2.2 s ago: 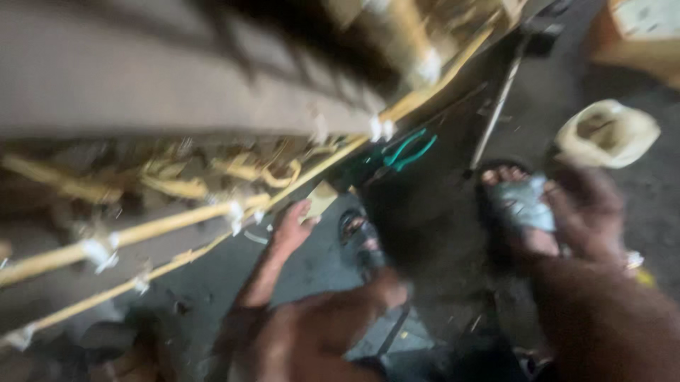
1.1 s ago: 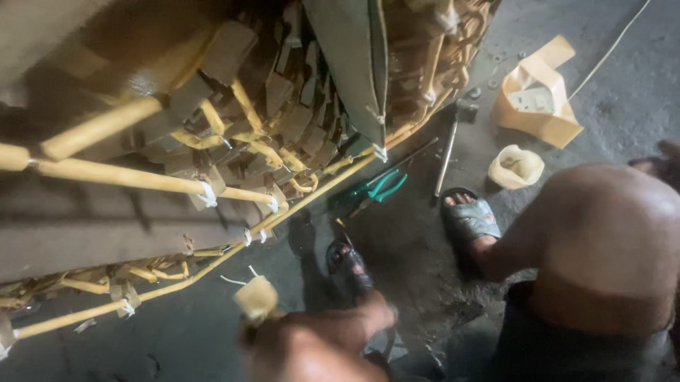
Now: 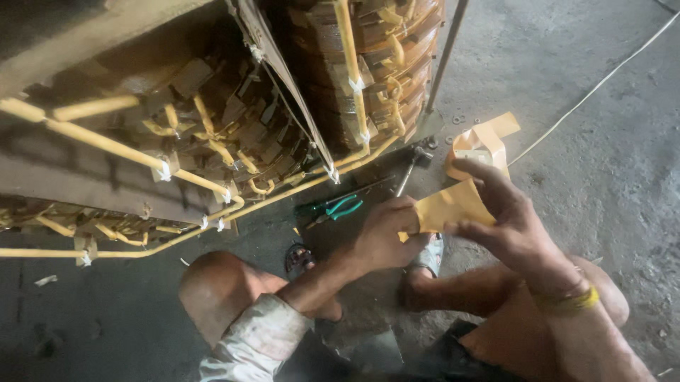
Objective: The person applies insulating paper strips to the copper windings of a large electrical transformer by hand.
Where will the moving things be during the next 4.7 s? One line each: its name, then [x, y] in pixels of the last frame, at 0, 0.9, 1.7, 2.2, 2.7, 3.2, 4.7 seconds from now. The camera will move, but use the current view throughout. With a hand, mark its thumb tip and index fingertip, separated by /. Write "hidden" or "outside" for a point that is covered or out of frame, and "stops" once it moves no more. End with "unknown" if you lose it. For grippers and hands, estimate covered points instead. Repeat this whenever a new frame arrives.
yellow insulating paper strip: [448, 209] [406, 174] [416, 199] [451, 213] [439, 205] [405, 160] [382, 179]
left hand: [431, 237]/[417, 232] [394, 116]/[388, 102] [396, 110]/[391, 108] [396, 111]/[387, 104] [389, 129]/[383, 109] [379, 156]/[367, 129] [374, 152]/[368, 134]
right hand: [456, 218]/[457, 164] [428, 184]/[417, 157] [436, 213]/[428, 191] [479, 185]/[457, 171] [399, 146]/[397, 131] [382, 134]/[382, 121] [379, 140]/[375, 135]

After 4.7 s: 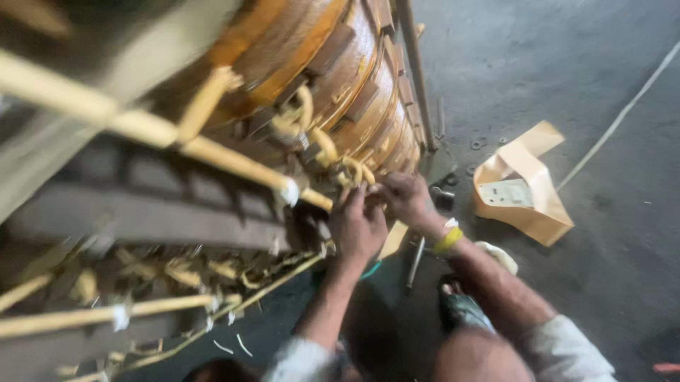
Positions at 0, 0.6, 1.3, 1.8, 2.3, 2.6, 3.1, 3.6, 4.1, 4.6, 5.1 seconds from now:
yellow insulating paper strip: [393, 239] outside outside outside outside outside outside outside outside outside [455, 260]
left hand: [376, 204]/[366, 179] outside outside outside outside outside outside outside outside outside/[460, 335] [450, 256]/[458, 244]
right hand: [382, 185]/[376, 179] outside/[483, 324] outside outside outside outside outside outside outside outside [452, 252]/[454, 211]

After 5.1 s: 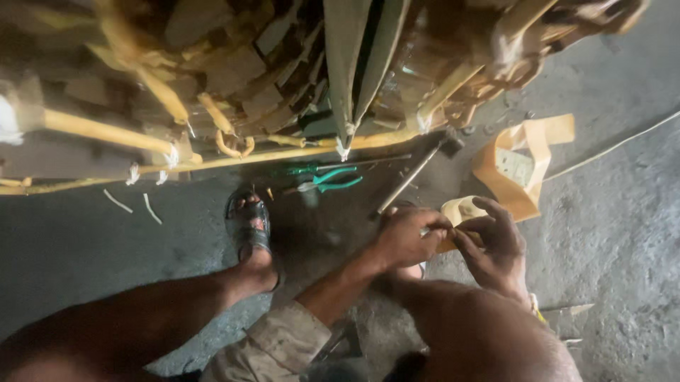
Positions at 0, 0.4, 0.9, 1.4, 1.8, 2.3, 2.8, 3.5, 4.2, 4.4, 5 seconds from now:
yellow insulating paper strip: [447, 242] [464, 241] [388, 219] [423, 213] [452, 187] [475, 222] [486, 259] [495, 220] [512, 187] [504, 172] [509, 176]
left hand: [441, 236]/[448, 229] [386, 227]/[386, 229] [443, 253]/[442, 248] [420, 198]/[422, 200] [453, 166]/[459, 169] [467, 189]/[493, 192] [475, 200]/[505, 184] [485, 155]/[504, 146] [501, 132]/[497, 112] [499, 125]/[517, 117] [527, 133]/[522, 127]
right hand: [455, 235]/[478, 201] [513, 233]/[535, 203] [465, 245]/[474, 215] [453, 237]/[466, 230] [458, 235]/[469, 233] [495, 187]/[502, 169] [517, 202]/[528, 176] [525, 158]/[495, 124] [502, 121]/[503, 107] [493, 118]/[502, 103] [514, 104]/[508, 107]

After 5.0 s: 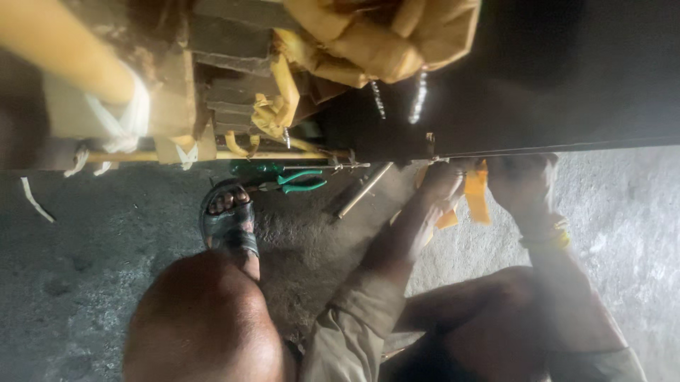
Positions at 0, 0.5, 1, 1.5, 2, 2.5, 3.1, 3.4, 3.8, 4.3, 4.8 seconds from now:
yellow insulating paper strip: [477, 193] [474, 205] [478, 176] [473, 187] [475, 200] [463, 183] [455, 163] [463, 178] [463, 171] [464, 162] [506, 167]
left hand: [485, 164]/[480, 159] [459, 146]/[472, 148] [480, 153]/[479, 149] [469, 147]/[458, 131] [473, 151]/[468, 141] [470, 155]/[476, 148] [477, 186]/[481, 145] [485, 152]/[481, 133] [495, 175]/[496, 163] [496, 155]/[496, 154] [500, 153]/[496, 166]
right hand: [496, 143]/[490, 144] [502, 151]/[499, 150] [498, 157]/[490, 162] [496, 145]/[499, 141] [491, 156]/[479, 140] [485, 146]/[488, 148] [493, 177]/[489, 153] [493, 174]/[499, 164] [479, 169]/[490, 158] [499, 191]/[505, 170] [514, 168]/[534, 174]

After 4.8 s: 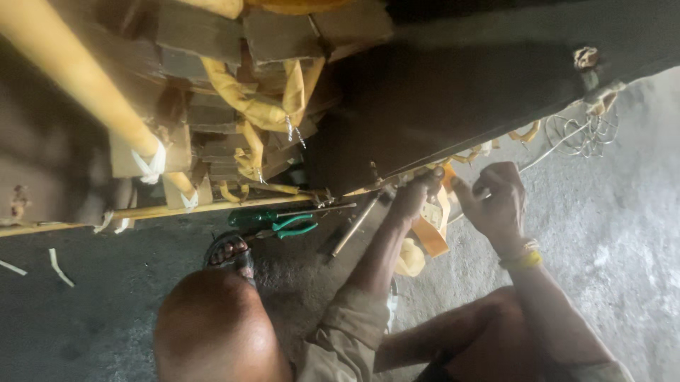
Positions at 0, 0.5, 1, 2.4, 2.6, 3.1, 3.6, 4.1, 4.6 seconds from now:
yellow insulating paper strip: [447, 180] [448, 184] [421, 190] hidden hidden [445, 167] [449, 175] [448, 178] [430, 174]
left hand: [441, 169]/[441, 181] [434, 172]/[439, 156] [433, 169]/[441, 161] [436, 170]/[442, 162] [434, 167]/[440, 164] [443, 171]/[444, 167] [442, 171]/[438, 177] [435, 173]/[446, 173] [451, 182]/[449, 173]
right hand: [452, 180]/[471, 183] [451, 185]/[447, 191] [421, 189]/[420, 184] [439, 193]/[445, 177] [441, 194]/[444, 170] [443, 172]/[451, 161] [452, 184]/[454, 183] [442, 189]/[443, 186] [410, 194]/[412, 193]

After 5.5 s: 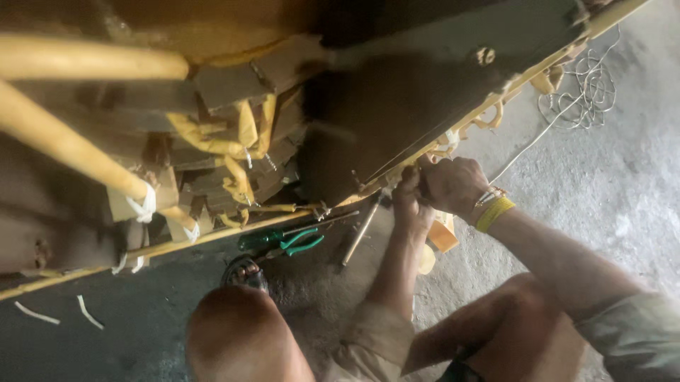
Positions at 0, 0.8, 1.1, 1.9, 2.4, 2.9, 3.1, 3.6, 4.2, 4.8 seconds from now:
left hand: [418, 172]/[421, 162] [424, 177]/[412, 166] [426, 182]/[413, 176] [413, 185]/[419, 186] [425, 183]/[414, 161] [415, 169]/[416, 165] [421, 170]/[423, 164] [418, 171]/[416, 163] [411, 175]/[413, 158] [404, 172]/[413, 162]
right hand: [423, 191]/[427, 177] [416, 183]/[425, 171] [419, 193]/[423, 174] [428, 173]/[415, 171] [420, 165]/[415, 160] [417, 162]/[420, 162] [433, 187]/[418, 176] [426, 200]/[418, 172] [398, 181]/[399, 164] [401, 181]/[400, 168]

